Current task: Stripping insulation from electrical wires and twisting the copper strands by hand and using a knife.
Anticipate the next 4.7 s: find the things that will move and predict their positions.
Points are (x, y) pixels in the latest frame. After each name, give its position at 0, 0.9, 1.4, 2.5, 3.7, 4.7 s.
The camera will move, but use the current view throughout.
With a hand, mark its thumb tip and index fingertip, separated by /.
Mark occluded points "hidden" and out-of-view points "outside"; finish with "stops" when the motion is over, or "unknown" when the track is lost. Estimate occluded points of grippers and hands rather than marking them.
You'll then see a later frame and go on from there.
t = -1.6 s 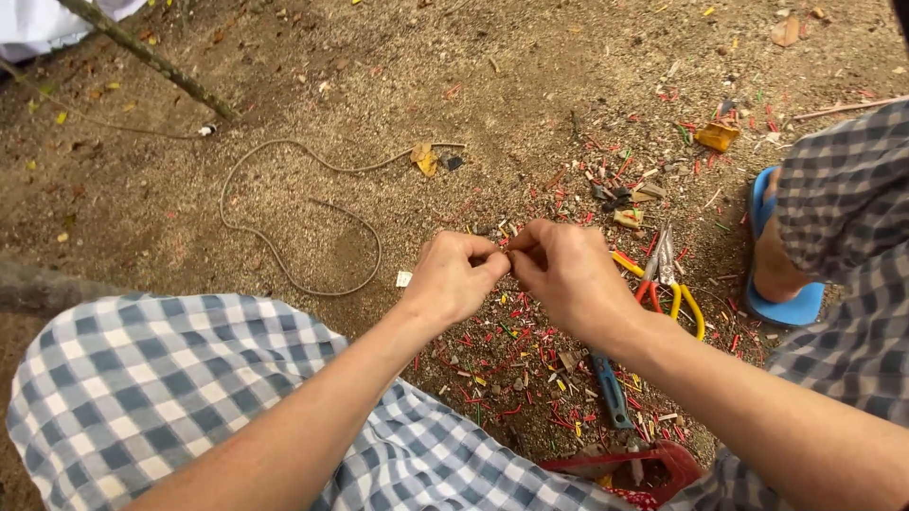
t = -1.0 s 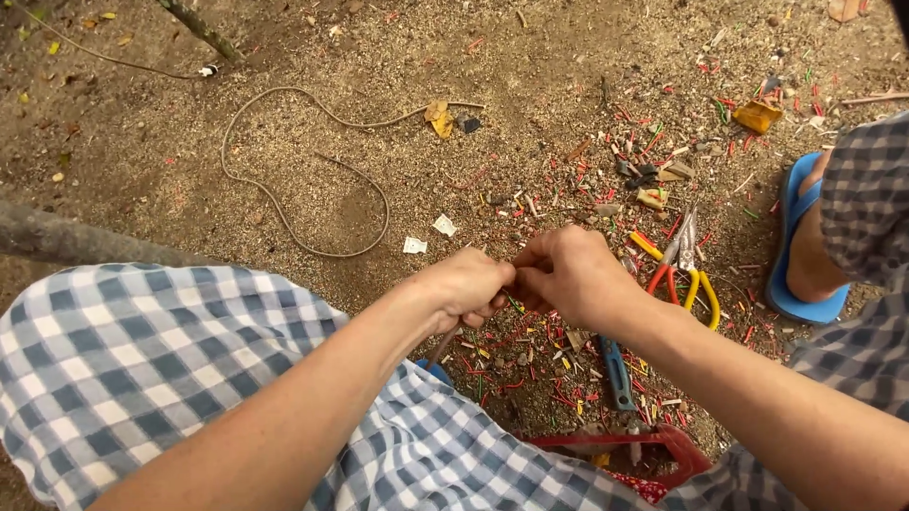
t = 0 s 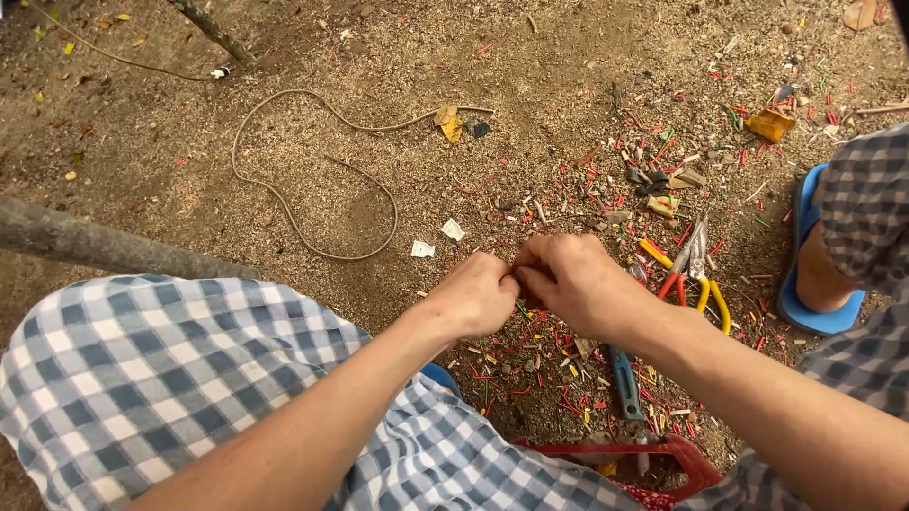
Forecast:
short brown cable with red and green wires: (511, 275) (528, 261) hidden (523, 235) (525, 235) (455, 319)
left hand: (501, 285)/(510, 294) (509, 282)/(520, 294) (513, 280)/(523, 303) (495, 270)/(521, 278) (504, 259)/(521, 258) (506, 256)/(520, 278)
right hand: (525, 275)/(517, 284) (532, 272)/(535, 294) (535, 263)/(530, 300) (530, 239)/(543, 281) (532, 239)/(542, 268) (535, 259)/(538, 293)

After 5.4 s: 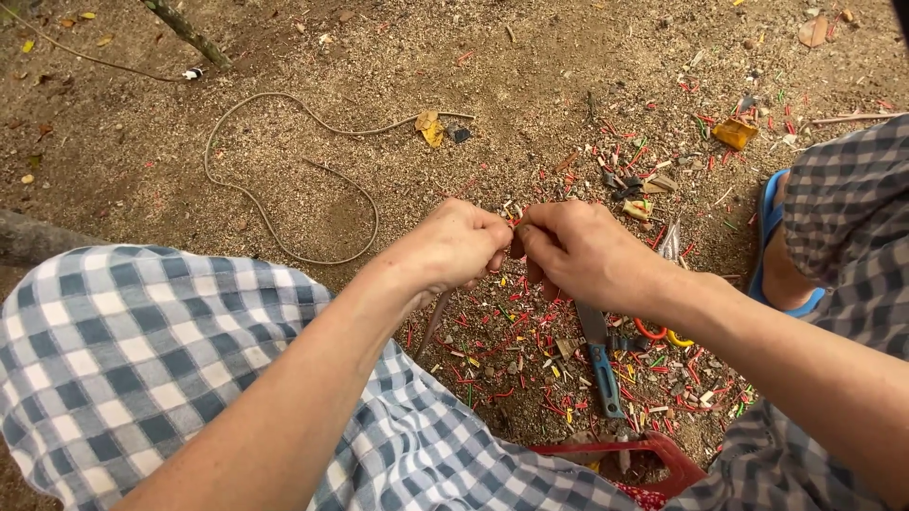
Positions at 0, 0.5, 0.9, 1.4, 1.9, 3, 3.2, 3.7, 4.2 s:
short brown cable with red and green wires: (447, 295) (433, 296) (432, 311) (438, 318) (441, 317) (440, 318) (443, 312) (444, 284) (454, 287)
knife with blue handle: (598, 346) (598, 346) (598, 346) (598, 346) (598, 346) (560, 310) (561, 308) (570, 260) (605, 140)
left hand: (498, 233)/(505, 272) (480, 225)/(500, 248) (483, 250)/(498, 269) (503, 257)/(521, 279) (506, 257)/(522, 278) (504, 254)/(521, 266) (497, 249)/(514, 256) (492, 217)/(508, 221) (492, 223)/(514, 236)
right hand: (530, 232)/(526, 269) (544, 286)/(545, 306) (601, 348)/(600, 357) (623, 323)/(615, 322) (593, 353)/(593, 355) (568, 387)/(584, 388) (580, 372)/(592, 381) (577, 230)/(578, 248) (568, 113)/(524, 122)

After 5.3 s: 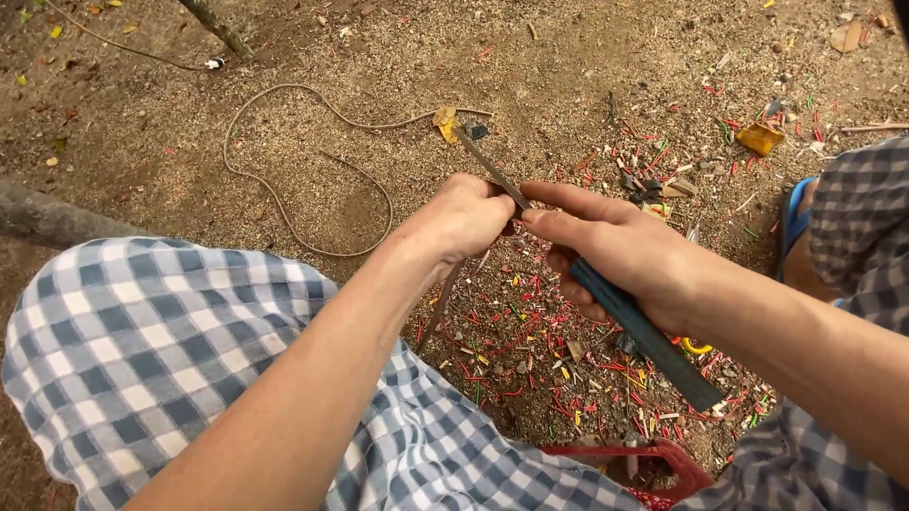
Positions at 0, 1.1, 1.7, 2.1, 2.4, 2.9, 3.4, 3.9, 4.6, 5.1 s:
short brown cable with red and green wires: (459, 267) (459, 261) (473, 255) (415, 263) (370, 277) (391, 278) (400, 298) (455, 238) (444, 253) (466, 238)
knife with blue handle: (571, 258) (581, 260) (583, 250) (591, 246) (588, 240) (565, 248) (634, 188) (631, 182) (605, 204) (558, 242)
left hand: (506, 206)/(521, 221) (507, 201)/(518, 225) (507, 162)/(520, 195) (514, 149)/(471, 222) (508, 133)/(490, 214) (501, 148)/(452, 221) (494, 188)/(489, 253) (484, 159)/(513, 161) (494, 182)/(512, 184) (493, 184)/(508, 192)
right hand: (541, 223)/(521, 190) (540, 220)/(520, 186) (542, 210)/(527, 180) (545, 195)/(514, 183) (543, 182)/(547, 224) (521, 192)/(495, 203) (594, 137)/(594, 106) (598, 102)/(563, 145) (569, 125)/(526, 166) (527, 183)/(503, 156)

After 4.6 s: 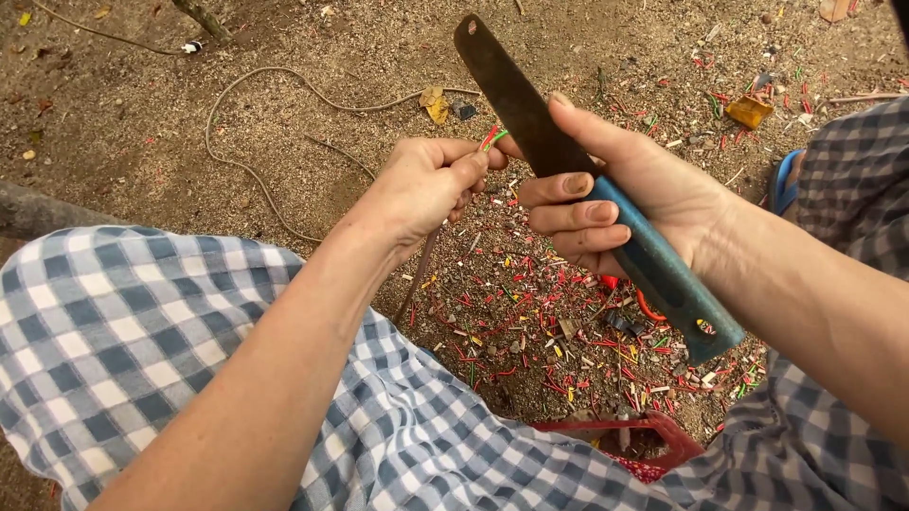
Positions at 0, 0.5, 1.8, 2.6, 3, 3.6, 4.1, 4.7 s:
short brown cable with red and green wires: (433, 237) (456, 221) (455, 267) (430, 281) (414, 268) (495, 155) (496, 155) (515, 151)
knife with blue handle: (596, 182) (549, 222) (580, 195) (578, 191) (556, 196) (547, 223) (562, 219) (583, 202)
left hand: (483, 162)/(501, 164) (482, 164)/(497, 173) (509, 154)/(513, 149) (486, 130)/(518, 157) (470, 146)/(500, 170) (479, 159)/(489, 189) (484, 161)/(495, 186) (514, 160)/(525, 177)
right hand: (559, 100)/(515, 143) (517, 161)/(491, 135) (529, 143)/(535, 155) (529, 155)/(517, 150) (535, 128)/(524, 102) (516, 149)/(501, 167) (540, 132)/(516, 145) (541, 129)/(545, 147)

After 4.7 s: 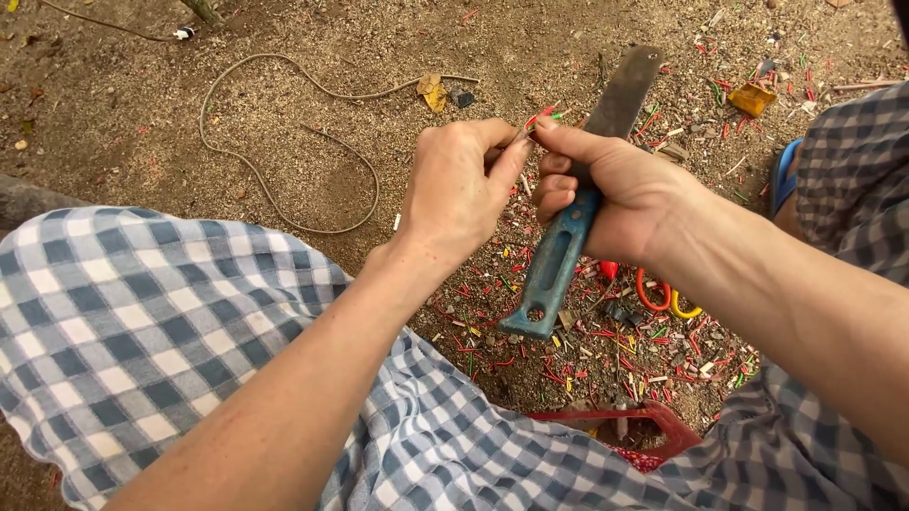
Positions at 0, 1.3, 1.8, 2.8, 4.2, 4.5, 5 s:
short brown cable with red and green wires: (518, 139) (416, 239) (402, 246) (401, 260) (514, 135) (518, 148) (452, 242)
knife with blue handle: (587, 192) (558, 217) (564, 225) (558, 215) (592, 195) (581, 201) (583, 191)
left hand: (518, 148)/(528, 166) (467, 154)/(483, 177) (460, 158)/(486, 171) (456, 95)/(459, 170) (504, 145)/(510, 163) (499, 153)/(517, 183) (497, 124)/(509, 156)
right hand: (545, 117)/(549, 136) (509, 155)/(486, 124) (509, 176)/(487, 128) (511, 157)/(493, 121) (541, 101)/(539, 147) (527, 146)/(557, 165) (525, 121)/(556, 142)

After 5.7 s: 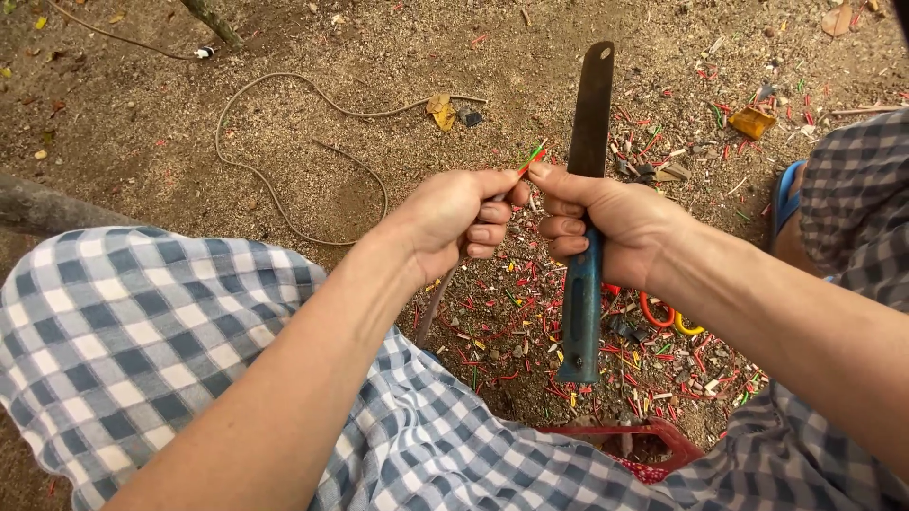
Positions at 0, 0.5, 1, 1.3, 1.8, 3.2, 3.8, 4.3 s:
short brown cable with red and green wires: (463, 255) (479, 259) (459, 277) (505, 233) (496, 230) (449, 233) (447, 239) (461, 254)
knife with blue handle: (585, 216) (583, 221) (578, 230) (571, 219) (578, 211) (551, 241) stops
left hand: (507, 172)/(522, 197) (514, 170)/(533, 195) (531, 182)/(526, 180) (526, 145)/(533, 150) (526, 159)/(523, 167) (473, 149)/(477, 170) (472, 146)/(469, 163) (484, 155)/(495, 170)
right hand: (537, 163)/(563, 181) (538, 165)/(569, 180) (534, 193)/(545, 196) (533, 171)/(528, 176) (548, 154)/(545, 159) (504, 198)/(493, 134) (512, 178)/(491, 132) (511, 174)/(489, 134)

